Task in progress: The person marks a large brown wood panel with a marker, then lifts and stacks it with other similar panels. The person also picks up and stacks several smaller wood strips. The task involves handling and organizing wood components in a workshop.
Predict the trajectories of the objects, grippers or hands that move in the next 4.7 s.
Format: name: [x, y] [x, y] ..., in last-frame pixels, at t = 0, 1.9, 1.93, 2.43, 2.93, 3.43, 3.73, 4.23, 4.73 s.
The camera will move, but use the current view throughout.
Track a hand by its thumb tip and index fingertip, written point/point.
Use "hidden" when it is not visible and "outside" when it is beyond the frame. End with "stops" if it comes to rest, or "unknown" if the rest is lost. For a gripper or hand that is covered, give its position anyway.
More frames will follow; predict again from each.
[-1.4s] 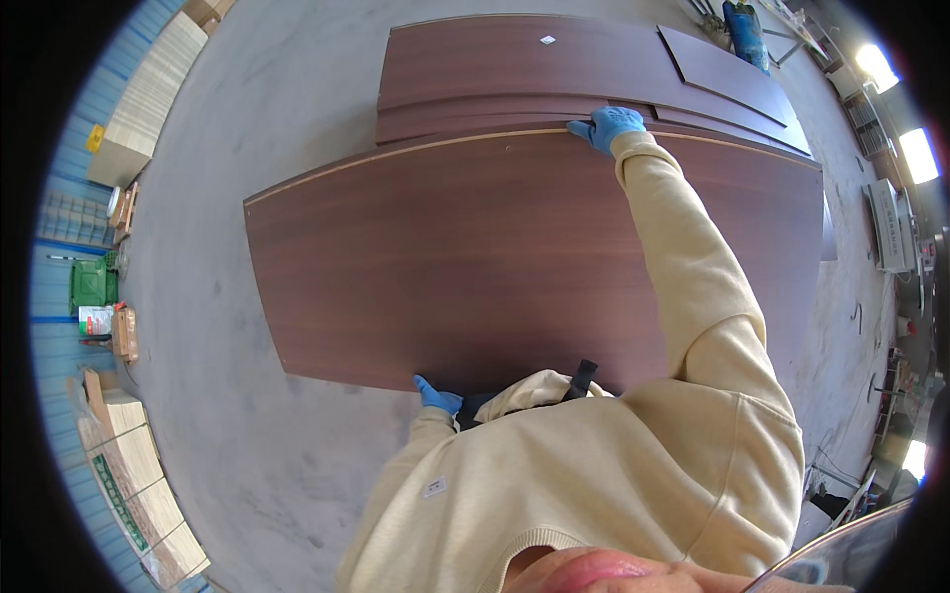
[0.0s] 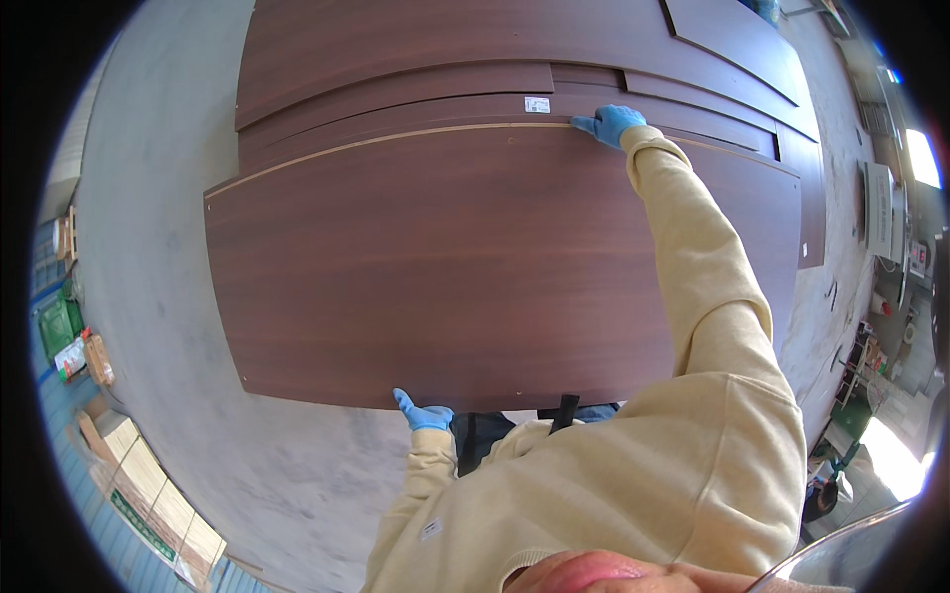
large brown wood panel: [520, 259] [457, 247] [459, 247] [460, 257] [465, 255] [453, 262] [453, 262] [413, 288] [405, 258]
left hand: [394, 387]/[417, 371] [400, 355]/[421, 349] [399, 354]/[421, 350] [414, 367]/[436, 358] [418, 368]/[439, 355] [488, 402]/[510, 401] [399, 404]/[405, 401] [296, 380]/[308, 374] [281, 378]/[286, 372]
right hand: [573, 120]/[600, 127] [589, 97]/[608, 106] [590, 97]/[608, 106] [591, 97]/[600, 100] [579, 97]/[596, 100] [568, 47]/[568, 54] [525, 121]/[519, 103] [365, 288]/[356, 257] [334, 234]/[338, 192]

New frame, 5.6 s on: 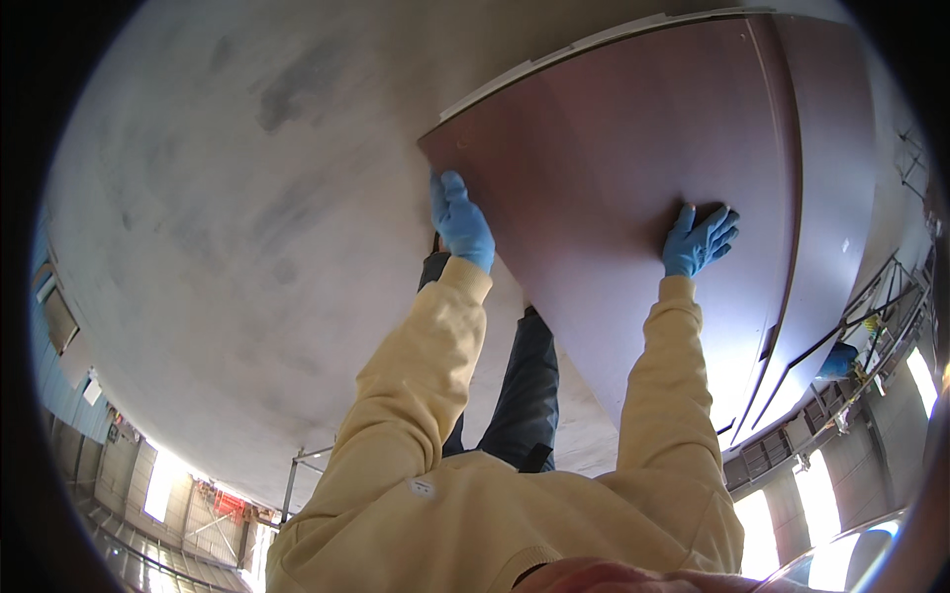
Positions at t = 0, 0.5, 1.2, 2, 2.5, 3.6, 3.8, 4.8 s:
large brown wood panel: [661, 259] [659, 260] [673, 287] [675, 348] [681, 359] [689, 366] [690, 365] [672, 325]
left hand: [448, 175]/[439, 159] [445, 180]/[441, 164] [436, 146]/[434, 144] [661, 365]/[701, 339] [641, 352]/[687, 323] [641, 352]/[687, 324] [640, 348]/[688, 321] [658, 367]/[687, 337]
right hand: [688, 204]/[729, 206] [688, 207]/[730, 209] [692, 272]/[723, 273] [615, 425]/[592, 419] [623, 421]/[610, 415] [627, 425]/[616, 420] [628, 424]/[615, 419] [644, 419]/[641, 430]

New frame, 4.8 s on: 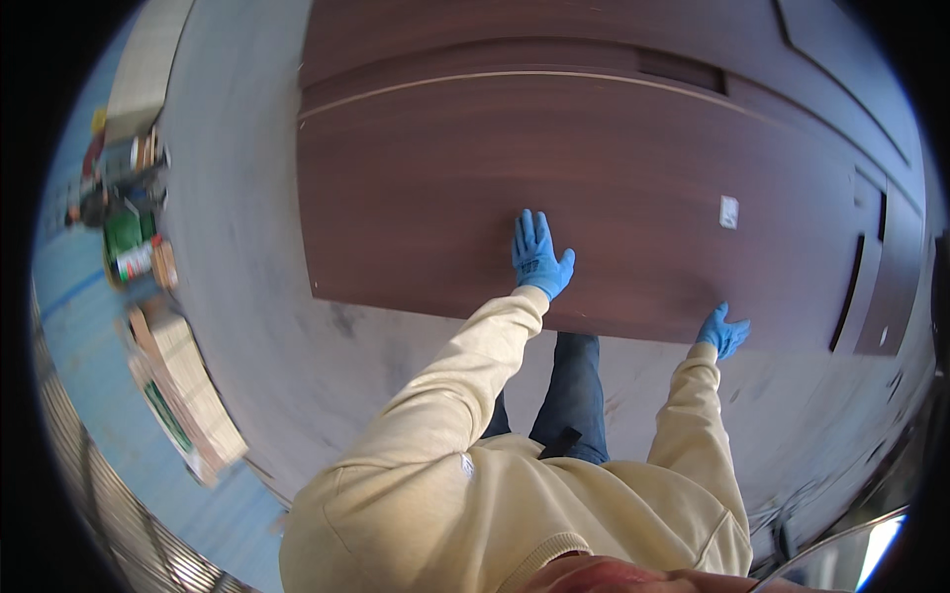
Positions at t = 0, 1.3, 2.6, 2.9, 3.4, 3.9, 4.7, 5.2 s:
large brown wood panel: [601, 208] [578, 190] [571, 191] [575, 188] [572, 191] [573, 197] stops
left hand: [568, 253]/[535, 212] [369, 287]/[374, 284] [365, 290]/[375, 288] [369, 296]/[376, 292] [365, 296]/[374, 292] [369, 299]/[372, 301] [352, 298]/[362, 296] [293, 240]/[283, 239]
right hand: [722, 304]/[744, 317] [410, 222]/[417, 173] [405, 144]/[411, 115] [401, 120]/[417, 88] unknown

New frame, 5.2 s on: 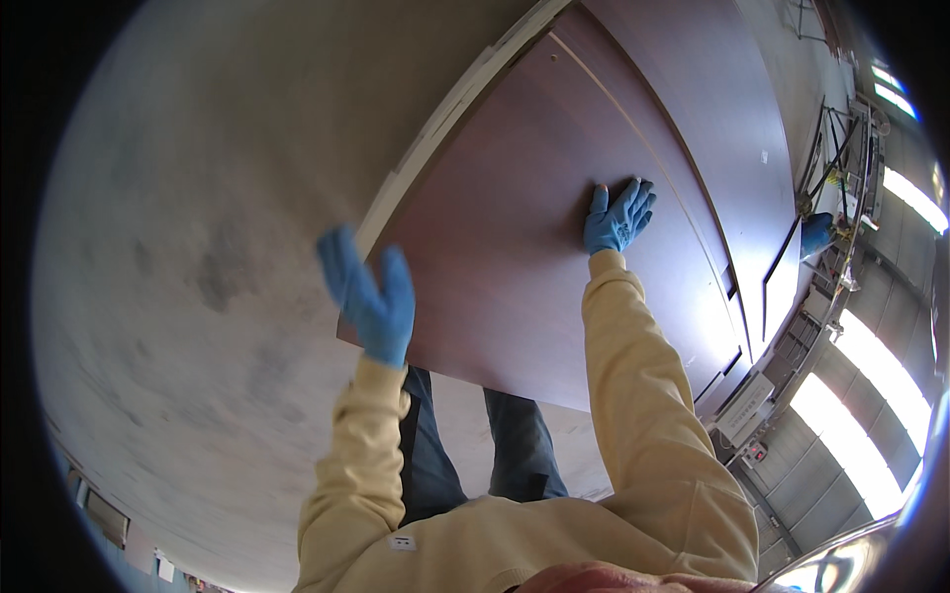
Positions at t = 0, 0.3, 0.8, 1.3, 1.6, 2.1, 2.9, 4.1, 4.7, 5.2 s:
large brown wood panel: [579, 274] [587, 269] [588, 267] [584, 267] [587, 285] [673, 327] stops
left hand: [392, 252]/[350, 228] [534, 60]/[509, 45] [524, 55]/[513, 55] [534, 52]/[513, 44] [575, 213]/[585, 162] [506, 267]/[519, 205] [619, 422]/[637, 395] [652, 405]/[675, 403] [663, 424]/[678, 411] [673, 472]/[668, 461]

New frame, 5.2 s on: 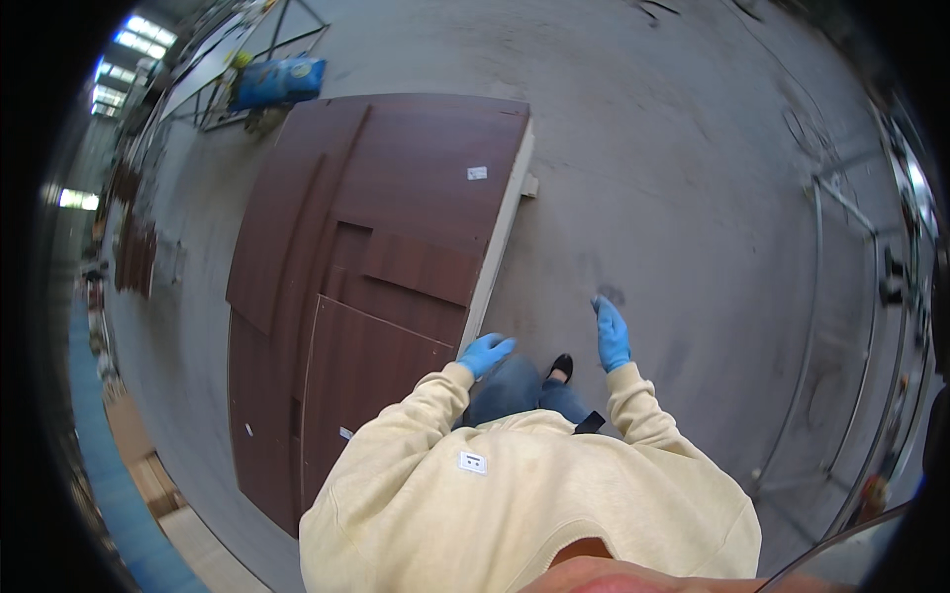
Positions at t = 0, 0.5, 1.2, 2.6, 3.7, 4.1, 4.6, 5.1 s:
left hand: [516, 343]/[509, 341] [646, 145]/[649, 153] outside/[593, 9] [338, 62]/[342, 69] [236, 157]/[242, 161] [174, 185]/[176, 185] [186, 199]/[187, 200] [157, 188]/[157, 188]
right hand: [601, 308]/[595, 298] [636, 80]/[620, 87] outside/[545, 14] [340, 10]/[346, 11] [226, 115]/[227, 115] [224, 121]/[227, 119] [181, 148]/[187, 146] [180, 137]/[186, 136]

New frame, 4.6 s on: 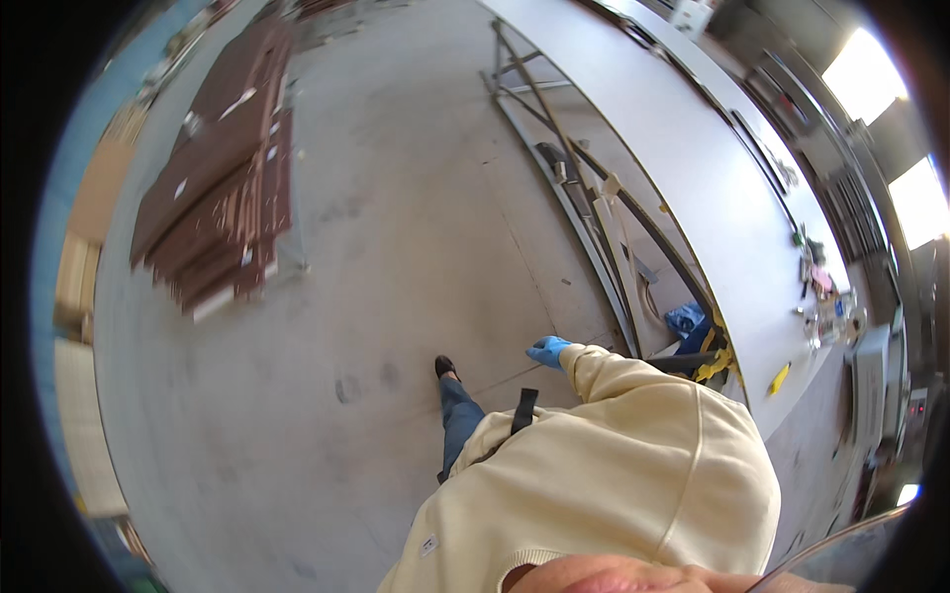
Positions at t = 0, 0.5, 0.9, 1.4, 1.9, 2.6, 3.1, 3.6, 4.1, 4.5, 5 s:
short brown wood strip with drilled holes: hidden hidden outside outside outside [609, 0] [616, 16] [616, 16] [619, 15] [619, 4] outside
left hand: [445, 479]/[447, 487] [358, 193]/[360, 197] [423, 146]/[422, 152] [464, 41]/[460, 43] [526, 4]/[526, 2] outside [612, 12]/[622, 9] [610, 13]/[623, 10] [612, 10]/[619, 12] [616, 0]/[618, 1] outside
right hand: [535, 350]/[543, 349] [539, 241]/[545, 253] [533, 93]/[540, 101] [554, 45]/[561, 51] [577, 22]/[582, 27] [585, 31]/[597, 31] stops

